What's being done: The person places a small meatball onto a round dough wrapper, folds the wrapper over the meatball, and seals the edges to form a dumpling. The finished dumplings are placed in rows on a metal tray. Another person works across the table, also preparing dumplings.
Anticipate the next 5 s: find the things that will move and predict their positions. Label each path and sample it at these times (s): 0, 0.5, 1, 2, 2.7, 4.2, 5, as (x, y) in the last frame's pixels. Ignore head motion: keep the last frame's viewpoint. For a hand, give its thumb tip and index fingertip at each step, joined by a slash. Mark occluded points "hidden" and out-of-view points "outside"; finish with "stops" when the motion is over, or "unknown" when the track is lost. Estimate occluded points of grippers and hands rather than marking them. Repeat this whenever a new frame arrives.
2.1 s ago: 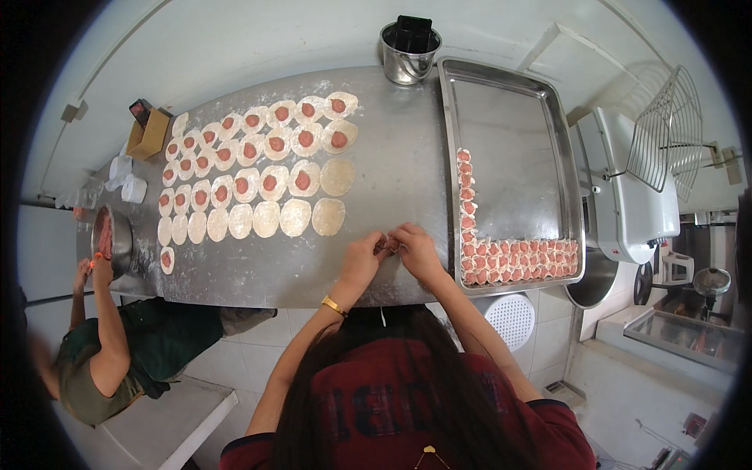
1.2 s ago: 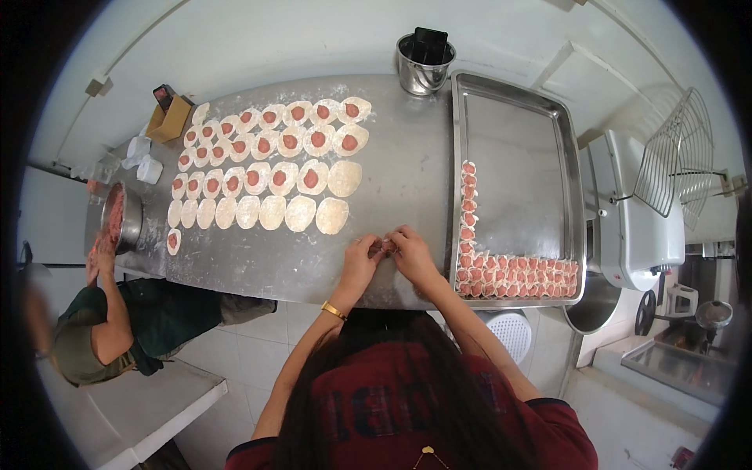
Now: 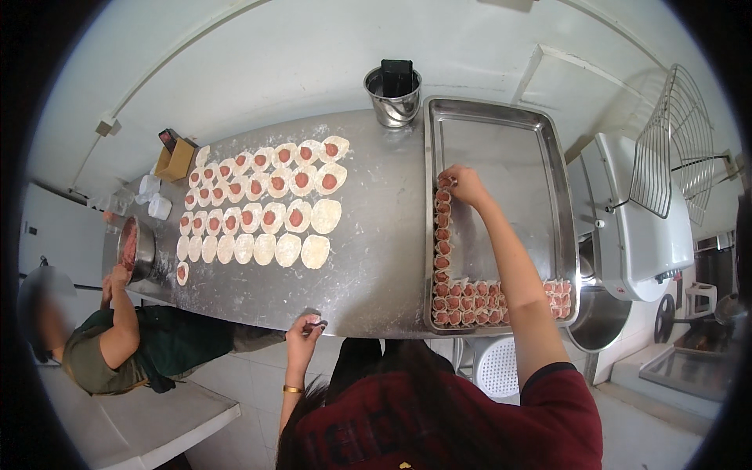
dough wrapper with meat filling: (334, 149) (334, 149) (334, 149) (334, 150) (338, 178) (350, 314) (389, 255)
left hand: (319, 328)/(316, 319) (327, 327)/(325, 318) (312, 241)/(312, 238) (322, 154)/(314, 159) (313, 173)/(326, 170) (324, 308)/(339, 304) (362, 257)/(378, 249)
right hand: (446, 188)/(440, 178) (447, 190)/(438, 178) (459, 192)/(446, 179) (449, 320)/(445, 299) (458, 286)/(446, 267) (457, 215)/(444, 194) (454, 185)/(451, 176)

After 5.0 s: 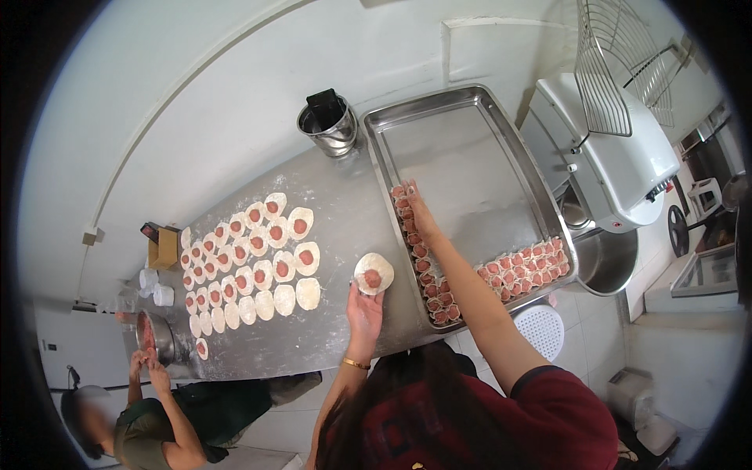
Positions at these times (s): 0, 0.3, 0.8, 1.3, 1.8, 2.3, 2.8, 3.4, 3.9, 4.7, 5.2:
dough wrapper with meat filling: (374, 275) (374, 287) (359, 287) (367, 298) (357, 299) (368, 304) (378, 307) (380, 310) (378, 308) stops
left hand: (350, 285)/(363, 272) (351, 294)/(365, 282) (339, 296)/(350, 282) (358, 306)/(363, 294) (359, 305)/(358, 300) (369, 311)/(364, 303) (385, 311)/(374, 299) (387, 315)/(377, 309) (386, 312)/(377, 306) (380, 309)/(372, 299) (340, 291)/(337, 283)
right hand: (411, 188)/(409, 181) (422, 192)/(420, 183) (380, 258)/(376, 254) (383, 293)/(381, 285) (374, 297)/(373, 290) (384, 306)/(378, 293) (396, 301)/(385, 293) (394, 304)/(385, 301) stops

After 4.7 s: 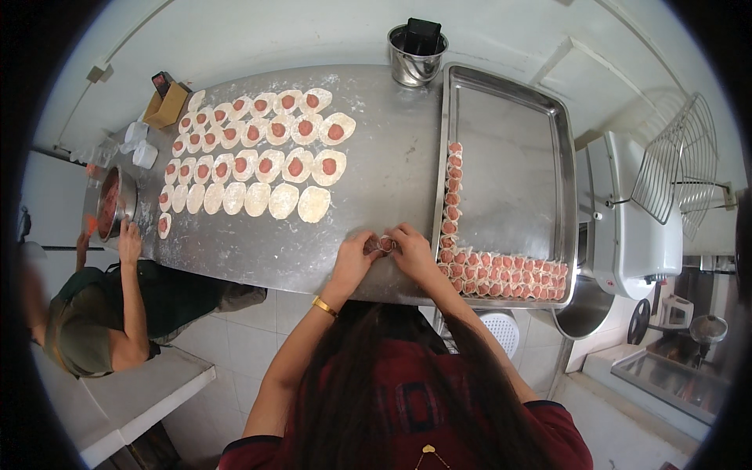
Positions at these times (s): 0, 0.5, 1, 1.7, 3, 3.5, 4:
dough wrapper with meat filling: (385, 243) (387, 245) (482, 144) (465, 140) (458, 139) stops
dough wrapper with meat filling: (315, 101) (315, 101) (315, 101) (315, 103) (371, 223) (371, 221) (374, 240)
left hand: (379, 251)/(375, 238) (348, 215)/(347, 206) (300, 117)/(295, 120) (303, 113)/(294, 112) (361, 231)/(367, 216) (363, 232)/(360, 220) (371, 249)/(367, 243)
right hand: (394, 249)/(387, 234) (391, 251)/(386, 240) (480, 154)/(479, 137) (471, 155)/(457, 139) (382, 232)/(381, 220) (386, 235)/(387, 220) (389, 245)/(384, 228)

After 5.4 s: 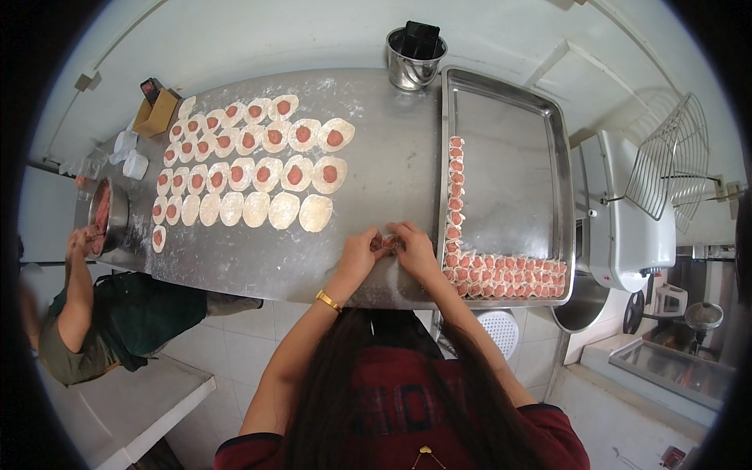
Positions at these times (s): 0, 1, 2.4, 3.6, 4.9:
dough wrapper with meat filling: (388, 243) (392, 237) (459, 132) stops
dough wrapper with meat filling: (283, 107) (283, 107) (278, 110) (366, 240) (372, 244)
left hand: (387, 248)/(379, 242) (302, 159)/(301, 155) (267, 109)/(267, 111) (350, 237)/(357, 233) (363, 251)/(361, 241)
right hand: (400, 243)/(391, 231) (400, 243)/(392, 227) (464, 144)/(452, 133) (386, 239)/(381, 234) (384, 253)/(383, 237)

